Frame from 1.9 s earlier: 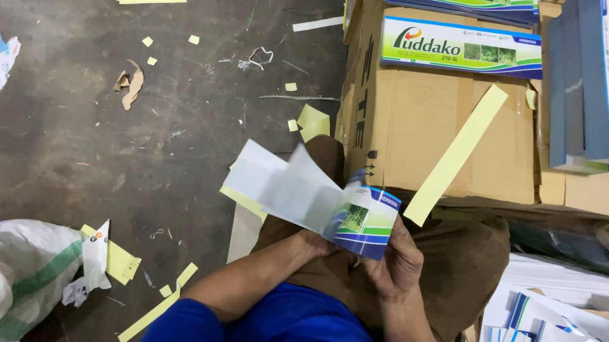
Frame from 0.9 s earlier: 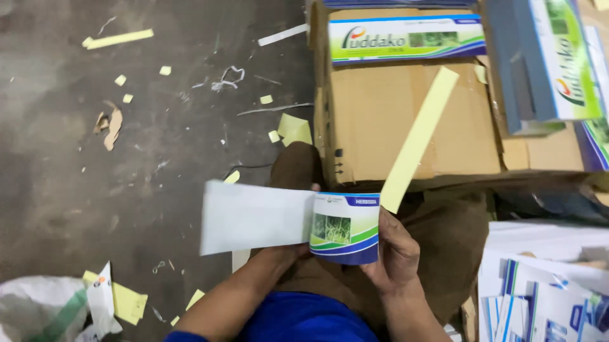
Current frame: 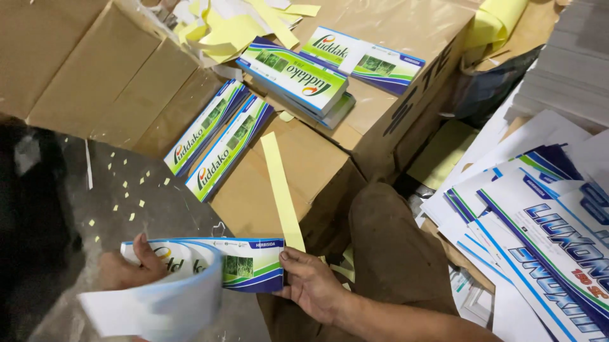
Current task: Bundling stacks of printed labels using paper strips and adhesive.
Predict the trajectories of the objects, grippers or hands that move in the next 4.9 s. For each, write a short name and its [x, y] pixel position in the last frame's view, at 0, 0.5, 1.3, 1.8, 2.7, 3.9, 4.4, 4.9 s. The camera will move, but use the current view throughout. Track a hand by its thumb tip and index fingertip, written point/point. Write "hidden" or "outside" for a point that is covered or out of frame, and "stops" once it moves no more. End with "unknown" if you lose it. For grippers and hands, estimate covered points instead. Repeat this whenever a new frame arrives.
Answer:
stack of Puddako labels: [205, 268] [209, 241] [281, 192] [283, 184] [289, 189] [284, 194] stops
left hand: [146, 250]/[136, 276] [120, 222]/[128, 248] [224, 227]/[223, 218] [231, 213]/[228, 212] [230, 231]/[225, 224] [234, 248]/[221, 235] [247, 249]/[230, 235] [244, 251]/[229, 240]
right hand: [282, 254]/[264, 253] [287, 248]/[282, 228] [330, 168]/[325, 153] [322, 159]/[326, 135] [325, 159]/[327, 137] [343, 158]/[335, 142] [333, 170]/[328, 149] [334, 171]/[330, 148]

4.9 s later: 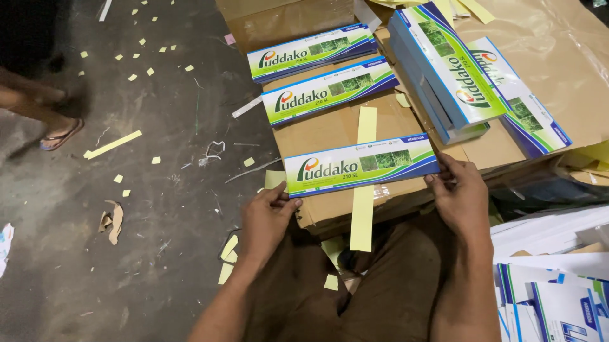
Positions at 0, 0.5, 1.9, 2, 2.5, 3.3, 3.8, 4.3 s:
yellow and white paper strip: [364, 190] [364, 190] [363, 189] [364, 190] [355, 186] [359, 191] [358, 189] [343, 128]
left hand: [297, 200]/[285, 179] [304, 205]/[275, 171] [357, 122]/[359, 121] [355, 120]/[358, 117] [335, 102]/[337, 96] [372, 180]/[375, 123] [378, 174]/[379, 117] [368, 210]/[375, 201]
right hand: [428, 178]/[439, 153] [433, 186]/[447, 174] [363, 219]/[354, 217] [364, 219]/[354, 216] [356, 211]/[349, 219] [362, 212]/[356, 220] [365, 211]/[361, 222] [366, 212]/[364, 215]

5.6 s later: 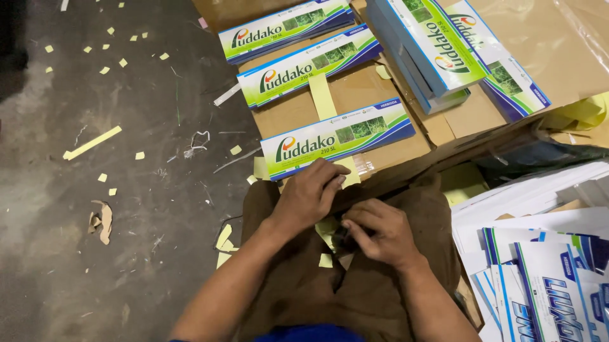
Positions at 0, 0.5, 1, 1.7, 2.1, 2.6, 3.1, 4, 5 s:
left hand: [343, 183]/[345, 174] [345, 181]/[340, 177] [335, 180]/[338, 176] [333, 174]/[331, 170] [329, 179]/[330, 178] [330, 183]/[330, 182] [331, 183]/[331, 184] [330, 185]/[328, 185] [335, 188]/[335, 184]
right hand: [348, 222]/[350, 214] [356, 183]/[353, 168] [353, 180]/[347, 169] [348, 170]/[348, 159] [341, 178]/[340, 165] [338, 180]/[340, 168] [337, 182]/[339, 170] [343, 178]/[352, 160] [344, 188]/[346, 179]

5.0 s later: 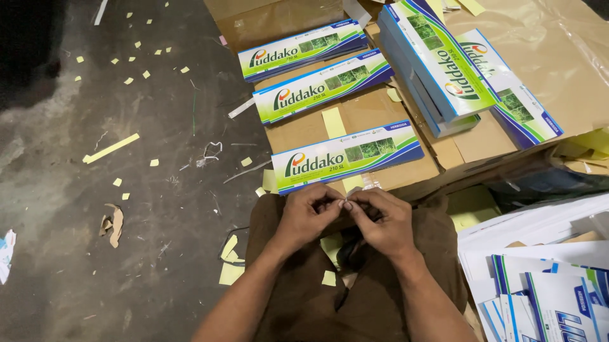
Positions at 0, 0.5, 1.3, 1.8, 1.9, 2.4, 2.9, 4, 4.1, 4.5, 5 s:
yellow and white paper strip: [335, 126] [333, 126] [335, 129] [352, 182] [352, 183] [349, 183] [348, 184] [353, 184] [354, 184] [352, 184] [348, 179]
left hand: [341, 204]/[341, 200] [346, 205]/[345, 199] [345, 190]/[342, 190] [342, 188]/[338, 185] [341, 188]/[337, 184] [338, 205]/[344, 185] [338, 212]/[347, 190] [337, 195]/[327, 132] [339, 192]/[328, 135] [338, 186]/[331, 146] [335, 187]/[329, 151]
right hand: [349, 204]/[352, 196] [357, 201]/[358, 196] [367, 216]/[369, 204] [370, 216]/[363, 206] [371, 217]/[364, 205] [358, 203]/[363, 192] [359, 204]/[356, 195] [346, 117]/[344, 105] [342, 118]/[339, 104] [338, 115]/[343, 107] [355, 167]/[351, 160]

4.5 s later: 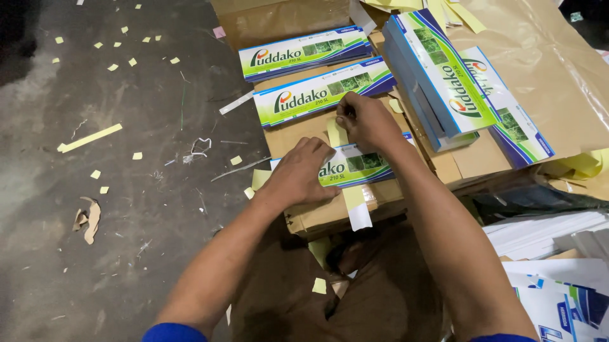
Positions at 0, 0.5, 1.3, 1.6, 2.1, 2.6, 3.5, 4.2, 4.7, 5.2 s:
stack of Puddako labels: [343, 165] [344, 165] [336, 166] [331, 167] [333, 168] [330, 169] [331, 171] [333, 170] [331, 168] [341, 165]
yellow and white paper strip: [350, 190] [347, 186] [339, 188] [332, 192] [331, 183] [328, 174] [330, 171] [334, 170] [333, 169] [340, 166]
left hand: [337, 192]/[332, 151] [335, 193]/[330, 156] [332, 192]/[337, 163] [328, 194]/[333, 167] [329, 195]/[333, 172] [329, 197]/[328, 182] [336, 178]/[330, 168] [339, 178]/[326, 176] [338, 178]/[331, 158] [291, 164]/[270, 146]
right hand: [340, 120]/[345, 112] [356, 174]/[353, 167] [362, 200]/[343, 178] [359, 212]/[338, 199] [359, 194]/[346, 185] [349, 175]/[348, 167] [344, 165]/[349, 158] [341, 162]/[349, 158] [335, 153]/[361, 146] [372, 155]/[370, 130]

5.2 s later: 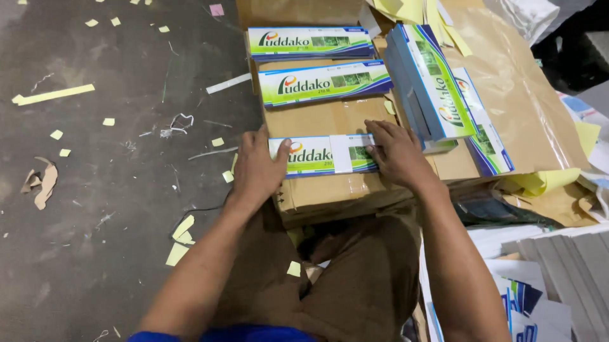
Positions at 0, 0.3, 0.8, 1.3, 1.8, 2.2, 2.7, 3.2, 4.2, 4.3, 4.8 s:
stack of Puddako labels: [340, 154] [344, 165] [342, 164] [366, 154] [511, 98] [476, 111] [468, 114] stops
yellow and white paper strip: [341, 154] [343, 165] [344, 164] [367, 153] [507, 96] [474, 107] [466, 109] stops
left hand: [293, 147]/[274, 127] [287, 159]/[276, 141] [279, 156]/[277, 147] [308, 134]/[308, 115] [494, 41]/[485, 32] [460, 54]/[437, 57] [455, 59]/[434, 63] unknown
right hand: [367, 149]/[368, 126] [372, 169]/[370, 137] [393, 177]/[397, 162] [421, 190]/[426, 180] [523, 156]/[525, 152] [510, 156]/[513, 154] [499, 170]/[521, 168] [493, 189]/[508, 179] [436, 168]/[446, 163] [438, 167]/[447, 163] [433, 162]/[442, 158]

